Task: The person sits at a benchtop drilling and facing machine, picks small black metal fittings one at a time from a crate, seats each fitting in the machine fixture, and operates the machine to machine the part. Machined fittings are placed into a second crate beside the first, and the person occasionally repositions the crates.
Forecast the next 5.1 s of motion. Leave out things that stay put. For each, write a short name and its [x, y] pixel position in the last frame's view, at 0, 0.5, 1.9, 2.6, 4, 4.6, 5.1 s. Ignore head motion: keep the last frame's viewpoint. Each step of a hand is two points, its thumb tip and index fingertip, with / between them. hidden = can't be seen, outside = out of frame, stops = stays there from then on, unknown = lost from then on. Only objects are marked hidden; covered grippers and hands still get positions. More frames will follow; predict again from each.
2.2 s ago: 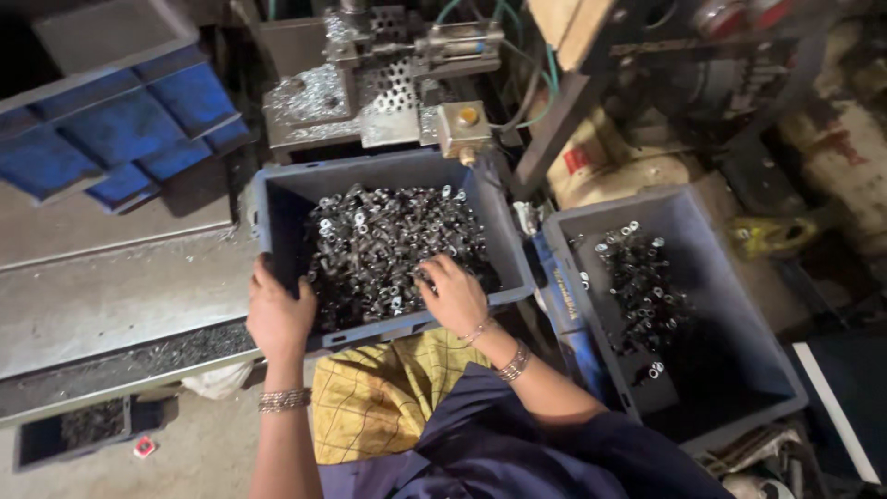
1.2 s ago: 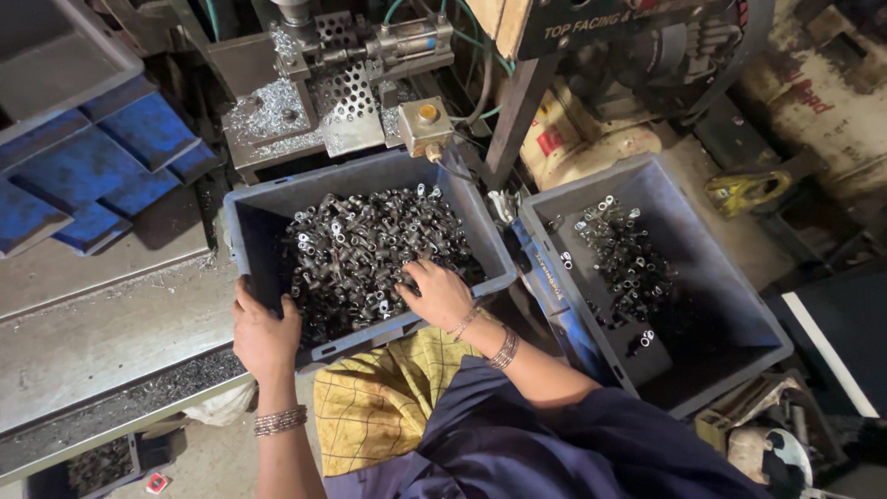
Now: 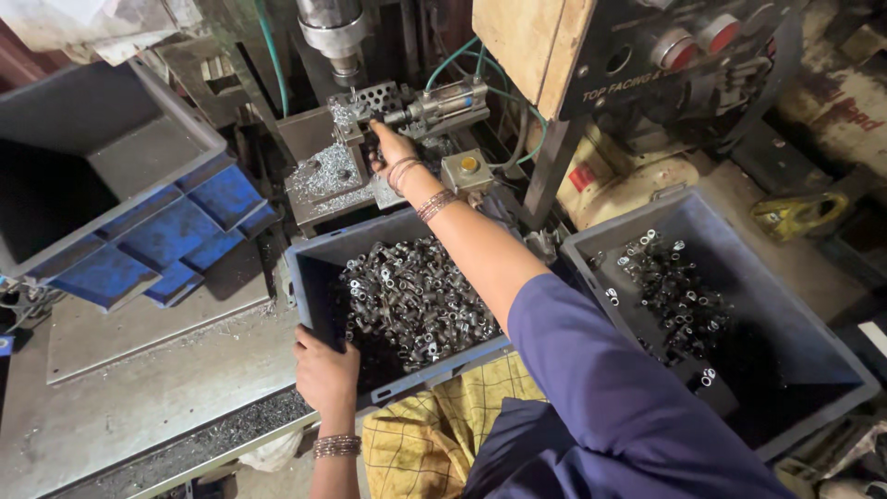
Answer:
small black metal fitting: [374, 150] [384, 193] [394, 116] [365, 124] stops
handful of black metal fittings: hidden hidden hidden hidden [625, 261] [647, 281] [611, 278]
left hand: [347, 343]/[295, 328] [346, 340]/[294, 327] [346, 339]/[292, 327] [339, 343]/[282, 330] [286, 354]/[230, 331] [278, 353]/[227, 331] [306, 353]/[256, 344]
right hand: [358, 102]/[363, 123] [368, 168]/[395, 182] [386, 139]/[387, 97] [462, 196]/[454, 169] [618, 280]/[610, 258] [643, 269]/[640, 268] [597, 281]/[599, 273]

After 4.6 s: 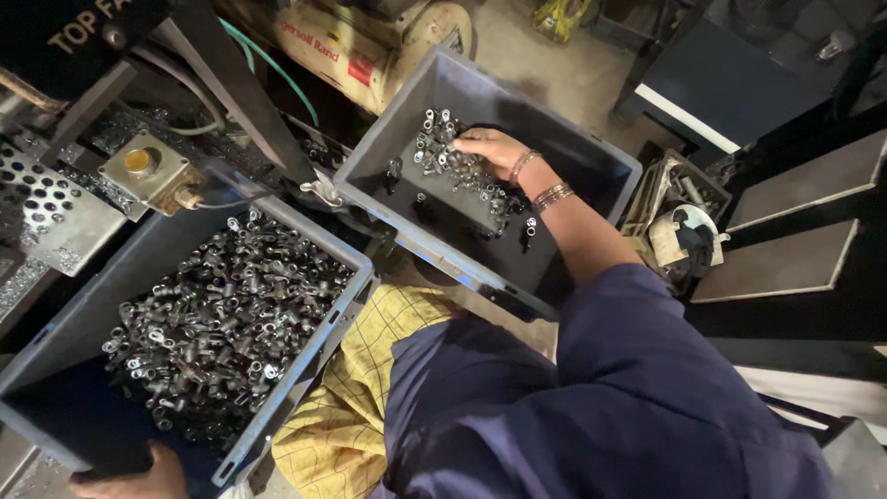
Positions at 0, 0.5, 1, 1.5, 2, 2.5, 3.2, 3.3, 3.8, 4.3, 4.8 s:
handful of black metal fittings: [463, 152] [420, 178] [289, 268] [301, 260] [294, 262] [291, 263] [294, 265] [294, 266] [296, 258] [94, 197] [60, 162]
left hand: [146, 447]/[52, 478] [176, 427]/[104, 464] [187, 409]/[113, 443] [192, 407]/[118, 441] [193, 403]/[121, 435] [194, 399]/[120, 431] [193, 399]/[121, 430] [193, 397]/[122, 429] [194, 397]/[122, 429] [185, 399]/[139, 417] [190, 395]/[144, 416]
right hand: [454, 144]/[452, 143] [409, 188]/[408, 178] [269, 277]/[280, 271] [286, 267]/[295, 258] [284, 268]/[293, 263] [284, 275]/[294, 268] [285, 277]/[294, 266] [286, 277]/[295, 267] [286, 264]/[293, 263] [15, 149]/[34, 171] outside/[36, 152]

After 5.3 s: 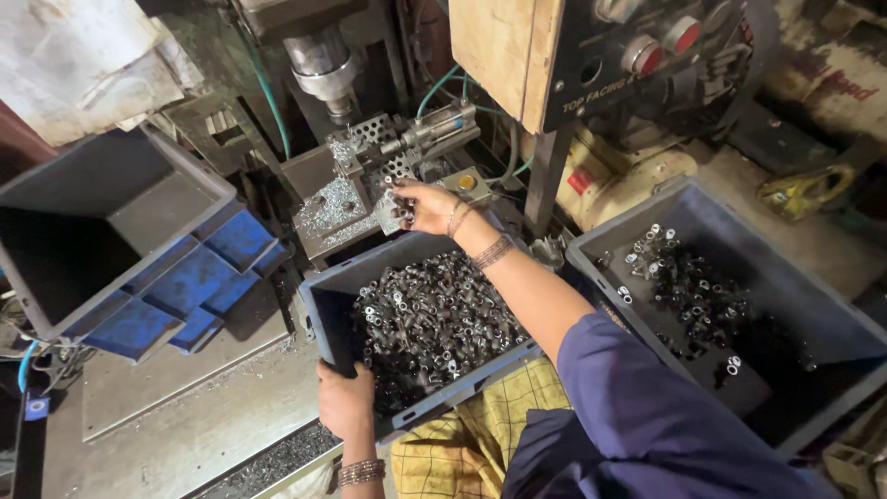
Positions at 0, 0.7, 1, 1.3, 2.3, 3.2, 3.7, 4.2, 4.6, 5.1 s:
handful of black metal fittings: [401, 208] [386, 173] [378, 159] [378, 155] hidden hidden hidden hidden hidden hidden
handful of dark metal fittings: hidden hidden hidden hidden hidden [406, 283] [448, 241] [481, 193] [474, 213] [477, 319]
left hand: [359, 364]/[320, 362] [358, 368]/[317, 366] [360, 368]/[317, 369] [356, 366]/[315, 366] [359, 365]/[319, 369] [359, 361]/[322, 367] [359, 361]/[321, 366] [357, 362]/[320, 366] [355, 358]/[319, 364] [366, 347]/[333, 356]
right hand: [389, 186]/[387, 186] [376, 139]/[370, 132] [364, 132]/[365, 124] [356, 130]/[351, 127] [387, 259]/[363, 253] [415, 300]/[395, 287] [445, 238]/[439, 225] [480, 186]/[464, 178] [472, 215]/[459, 199] [474, 316]/[466, 310]

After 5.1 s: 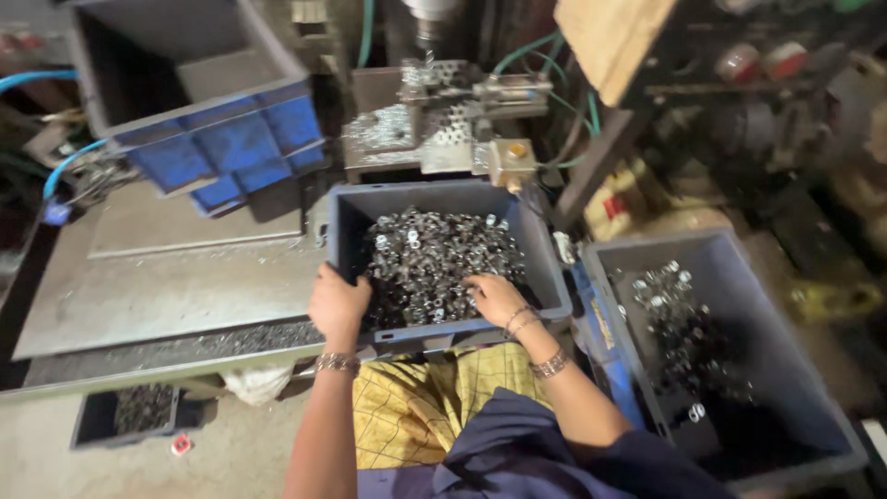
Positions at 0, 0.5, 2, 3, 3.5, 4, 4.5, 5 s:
handful of dark metal fittings: [473, 292] [481, 278] [488, 273] [470, 291] [462, 293] [457, 293] [457, 293] [438, 147]
left hand: [362, 278]/[329, 275] [366, 268]/[333, 262] [374, 270]/[340, 260] [356, 288]/[318, 273] [349, 288]/[313, 273] [348, 285]/[309, 269] [339, 266]/[308, 258] [338, 268]/[315, 263]
right hand: [470, 288]/[465, 281] [475, 273]/[468, 269] [487, 273]/[481, 261] [461, 291]/[467, 288] [452, 294]/[463, 295] [448, 295]/[457, 296] [447, 292]/[454, 292] [428, 116]/[425, 131]

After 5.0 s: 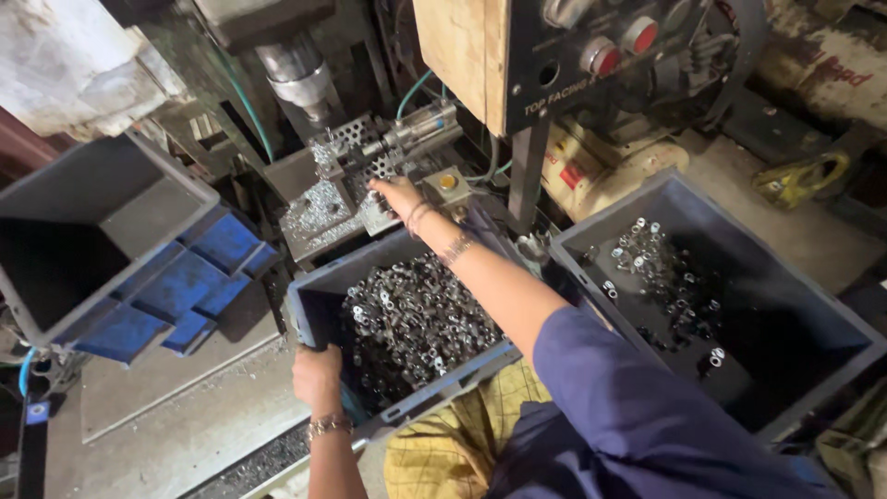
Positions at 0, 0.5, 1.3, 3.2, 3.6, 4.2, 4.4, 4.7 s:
handful of dark metal fittings: [380, 197] [376, 160] [380, 181] hidden hidden hidden hidden hidden
handful of black metal fittings: hidden hidden hidden hidden [650, 267] [643, 282] [640, 309] [670, 295]
right hand: [359, 173]/[361, 188] [353, 125]/[364, 152] [363, 151]/[363, 149] [516, 276]/[494, 251] [632, 283]/[637, 254] [637, 316]/[628, 277] [635, 323]/[632, 302] [655, 277]/[646, 268]

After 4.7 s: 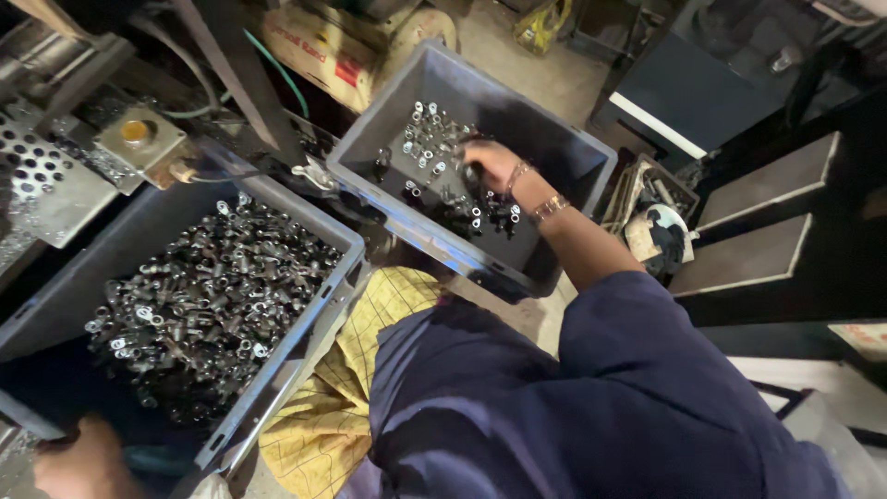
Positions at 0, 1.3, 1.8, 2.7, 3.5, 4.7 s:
handful of black metal fittings: [473, 169] [380, 172] [283, 275] [288, 290] [294, 284] [34, 125]
left hand: [87, 421]/[65, 429] [124, 388]/[101, 407] [127, 388]/[104, 406] [122, 388]/[102, 407] [134, 382]/[117, 402] [137, 388]/[119, 395]
right hand: [456, 157]/[446, 151] [383, 154]/[367, 158] [280, 280]/[276, 264] [281, 300]/[278, 284] [288, 298]/[285, 284] outside/[15, 130]

